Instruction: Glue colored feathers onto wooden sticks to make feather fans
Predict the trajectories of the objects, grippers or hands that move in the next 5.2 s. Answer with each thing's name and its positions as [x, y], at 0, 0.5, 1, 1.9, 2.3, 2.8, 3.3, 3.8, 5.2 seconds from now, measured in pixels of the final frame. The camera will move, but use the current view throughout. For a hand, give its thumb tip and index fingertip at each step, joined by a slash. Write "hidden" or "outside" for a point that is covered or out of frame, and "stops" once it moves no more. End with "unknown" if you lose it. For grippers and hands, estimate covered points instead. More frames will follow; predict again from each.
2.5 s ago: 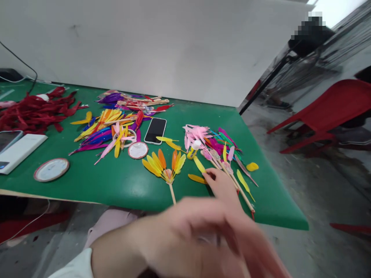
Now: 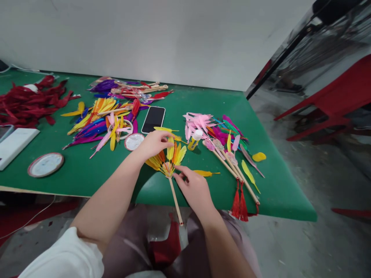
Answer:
pale yellow feather: [170, 150] [167, 152] stops
golden yellow feather: [203, 173] [203, 173] [203, 173] [203, 173] [203, 173] [203, 173] [203, 173] [203, 173] [200, 158]
left hand: [173, 144]/[175, 139] [168, 143]/[167, 144] [164, 142]/[164, 143] [165, 141]/[168, 133] [162, 137]/[164, 132] [163, 141]/[165, 136] [161, 136]/[165, 132] [163, 138]/[167, 135] [169, 131]/[173, 129]
right hand: [175, 175]/[173, 168] [171, 177]/[170, 169] [169, 176]/[167, 170] [169, 175]/[167, 170] [169, 175]/[167, 169] [169, 174]/[167, 169] [169, 174]/[167, 169] [176, 172]/[172, 167] [202, 151]/[207, 150]

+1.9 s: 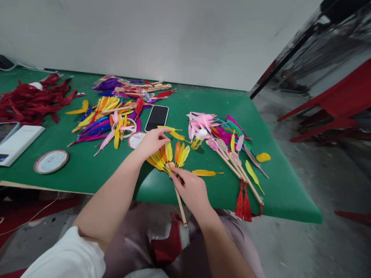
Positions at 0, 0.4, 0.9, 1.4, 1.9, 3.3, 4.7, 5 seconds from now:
golden yellow feather: [205, 173] [205, 173] [205, 173] [205, 173] [205, 173] [204, 158] [207, 162] [209, 161]
left hand: [169, 140]/[172, 133] [165, 137]/[168, 132] [167, 140]/[168, 135] [165, 135]/[169, 131] [167, 137]/[171, 135] [174, 131]/[177, 129] [175, 134]/[178, 131] [176, 138]/[175, 138]
right hand: [173, 175]/[171, 169] [173, 174]/[171, 168] [173, 174]/[171, 168] [173, 174]/[171, 168] [180, 171]/[176, 166] [207, 151]/[211, 150] [207, 156]/[208, 152] [210, 155]/[210, 150]

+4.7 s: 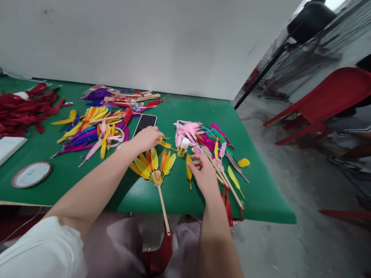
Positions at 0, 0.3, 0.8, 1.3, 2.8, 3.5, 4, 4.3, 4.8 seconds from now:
pale yellow feather: [154, 158] [154, 158] [154, 158] [154, 158] [154, 158] [154, 157] [151, 127] [160, 135] [160, 135]
golden yellow feather: [165, 144] [165, 146] [157, 148] [164, 158] [159, 158] [162, 156] [158, 158] stops
left hand: [161, 142]/[164, 139] [162, 146]/[161, 145] [156, 141]/[160, 138] [167, 152]/[170, 148] [162, 147]/[166, 144] [157, 147]/[162, 141] [151, 118]/[151, 114] [156, 131]/[155, 127] [161, 150]/[164, 143]
right hand: [189, 163]/[190, 158] [192, 162]/[192, 157] [197, 162]/[196, 158] [163, 164]/[163, 169] [163, 179]/[156, 175] [164, 179]/[156, 175] [168, 174]/[160, 171] [189, 160]/[189, 154] [179, 151]/[184, 144]

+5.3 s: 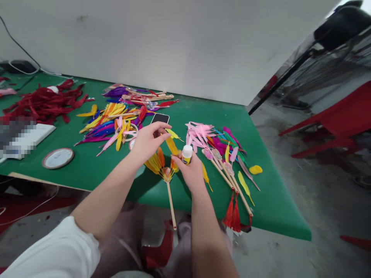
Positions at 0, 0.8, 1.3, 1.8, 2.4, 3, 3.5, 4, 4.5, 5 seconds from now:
golden yellow feather: [172, 147] [181, 152] [202, 166] [201, 164] [207, 175] [204, 168] stops
yellow and white glue stick: [187, 156] [210, 166] [237, 171] [230, 172] [244, 176] [233, 173] [222, 173] [221, 171] stops
left hand: [170, 134]/[171, 128] [183, 152]/[188, 148] [200, 180]/[211, 180] [201, 170]/[209, 167] [208, 178]/[213, 174] [204, 173]/[207, 169] [202, 175]/[207, 169] [202, 170]/[204, 166] [201, 174]/[205, 168] [200, 173]/[204, 168]
right hand: [175, 155]/[180, 155] [216, 161]/[215, 152] [272, 176]/[237, 166] [247, 168]/[229, 166] [259, 172]/[245, 173] [249, 170]/[235, 168] [236, 169]/[222, 164] [234, 168]/[221, 165] [233, 168]/[222, 168] [232, 167]/[223, 168]

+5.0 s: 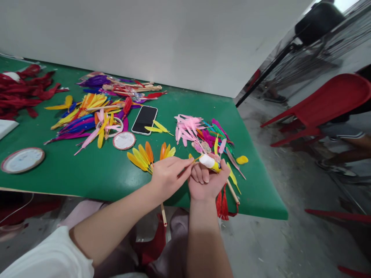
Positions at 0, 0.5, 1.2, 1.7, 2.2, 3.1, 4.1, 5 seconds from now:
golden yellow feather: [194, 161] [194, 162] [194, 161] [194, 161] [194, 161] [195, 161] [195, 161] [189, 155]
left hand: [190, 167]/[194, 161] [190, 168]/[194, 161] [189, 168]/[194, 161] [189, 167]/[193, 161] [190, 168]/[193, 162] [189, 168]/[193, 162] [190, 167]/[194, 161] [185, 157]/[189, 155]

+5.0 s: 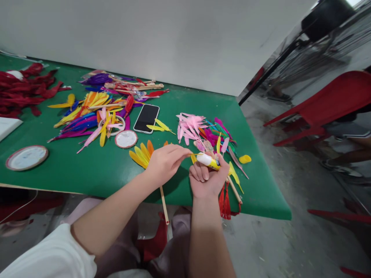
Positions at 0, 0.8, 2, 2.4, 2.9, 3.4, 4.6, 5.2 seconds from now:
right hand: [223, 154]/[209, 158] [223, 154]/[207, 157] [218, 155]/[207, 157] [216, 155]/[206, 156] stops

